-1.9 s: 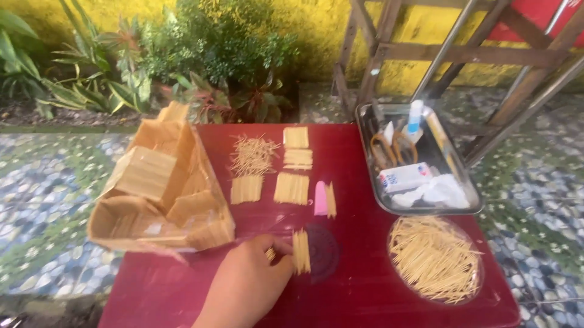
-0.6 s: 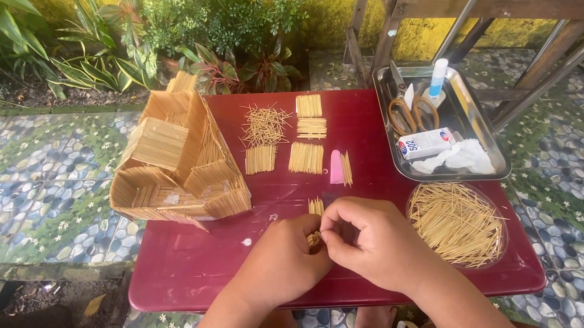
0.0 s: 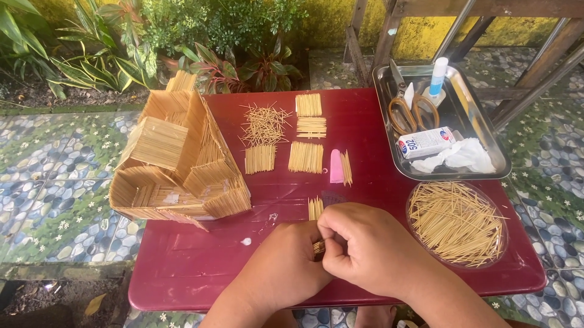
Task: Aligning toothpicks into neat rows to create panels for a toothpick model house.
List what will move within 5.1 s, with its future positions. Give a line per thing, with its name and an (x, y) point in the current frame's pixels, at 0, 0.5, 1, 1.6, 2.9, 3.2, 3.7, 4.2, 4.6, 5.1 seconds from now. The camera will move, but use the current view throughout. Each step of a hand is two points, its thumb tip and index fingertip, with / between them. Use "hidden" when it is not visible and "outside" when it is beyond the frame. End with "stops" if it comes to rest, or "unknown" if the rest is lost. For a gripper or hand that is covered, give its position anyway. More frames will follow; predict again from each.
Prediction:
bundle of toothpicks: (318, 247) (311, 240) (310, 238) (298, 226) (289, 219) stops
single toothpick: hidden (321, 229) (318, 230) (335, 242) (323, 219) stops
left hand: (322, 262)/(323, 261) (329, 250)/(331, 255) (333, 244)/(324, 255) (333, 230)/(335, 240) (326, 223)/(320, 228) (325, 222)/(321, 229) (327, 224)/(323, 229) (328, 221)/(324, 230) stops
right hand: (340, 243)/(342, 246) (328, 229)/(323, 221) (325, 226)/(322, 225) (340, 218)/(344, 229) (324, 254)/(318, 196) stops

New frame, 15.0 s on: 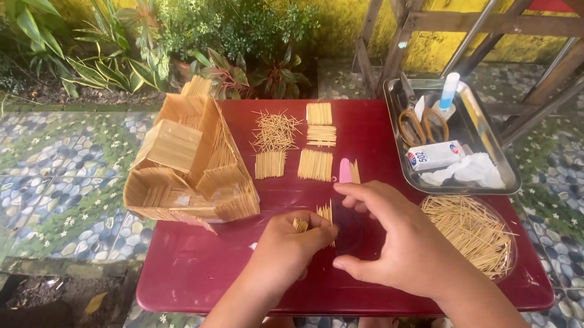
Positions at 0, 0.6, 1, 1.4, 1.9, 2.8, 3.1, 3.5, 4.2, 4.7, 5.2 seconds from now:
bundle of toothpicks: (300, 225) (303, 226) (302, 225) (302, 226) (290, 223) (300, 228) (306, 228) (319, 240) (328, 255) stops
single toothpick: (332, 220) (335, 225) (334, 224) (334, 224) (309, 218) hidden hidden hidden hidden hidden hidden
left hand: (336, 225)/(331, 236) (337, 230)/(335, 238) (338, 229)/(334, 236) (337, 230)/(333, 236) (305, 231)/(300, 243) (313, 236)/(319, 232) (334, 239)/(341, 237) (334, 257)/(347, 255) (333, 275)/(321, 272) (331, 278)/(320, 281) (336, 274)/(332, 277)
right hand: (340, 262)/(336, 187) (335, 254)/(330, 202) (335, 252)/(331, 200) (335, 252)/(332, 200) (340, 242)/(338, 187) (345, 234)/(337, 197) (342, 230)/(333, 216) (337, 239)/(336, 240) (338, 247)/(339, 253) (343, 253)/(346, 260) (348, 242)/(351, 249)

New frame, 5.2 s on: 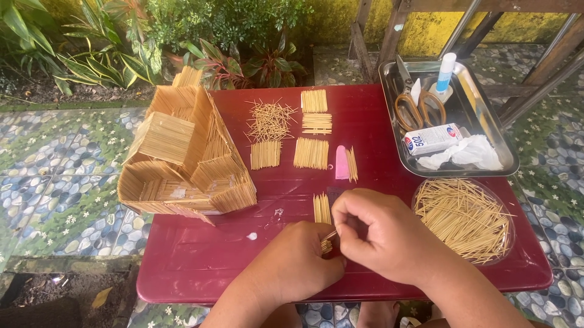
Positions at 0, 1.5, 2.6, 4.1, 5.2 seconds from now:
bundle of toothpicks: (326, 246) (304, 221) (293, 211) (298, 216) (297, 215)
single toothpick: (331, 234) (335, 235) (328, 212) stops
left hand: (334, 263)/(329, 266) (343, 226)/(336, 235) (331, 212)/(324, 217) (335, 223)/(330, 229) (336, 219)/(328, 228)
right hand: (345, 231)/(348, 238) (347, 215)/(346, 216) (328, 244)/(324, 187) (336, 240)/(328, 186) (334, 240)/(327, 187)

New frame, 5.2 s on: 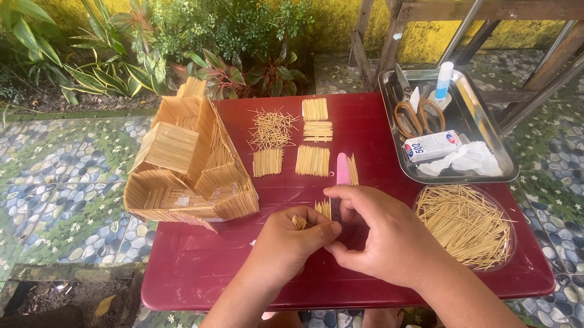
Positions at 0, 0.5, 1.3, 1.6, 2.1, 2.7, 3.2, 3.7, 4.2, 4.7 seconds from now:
bundle of toothpicks: (298, 222) (303, 225) (282, 212) (293, 219) (301, 223) (302, 226) (303, 226) (302, 225) (302, 225) (285, 222)
single toothpick: (331, 220) (332, 219) (317, 215) (327, 228) (332, 226) (333, 223) (333, 223) (333, 222) (333, 222) (304, 219)
left hand: (337, 226)/(329, 235) (337, 232)/(331, 238) (321, 209)/(304, 221) (333, 221)/(325, 229) (338, 233)/(331, 238) (342, 237)/(329, 243) (342, 237)/(330, 242) (341, 236)/(330, 240) (338, 234)/(333, 240) (304, 232)/(291, 243)
right hand: (336, 247)/(327, 194) (338, 247)/(328, 195) (330, 235)/(336, 235) (329, 260)/(323, 201) (331, 258)/(328, 202) (334, 253)/(332, 202) (336, 253)/(332, 200) (335, 253)/(332, 201) (336, 253)/(333, 200) (332, 252)/(331, 189)

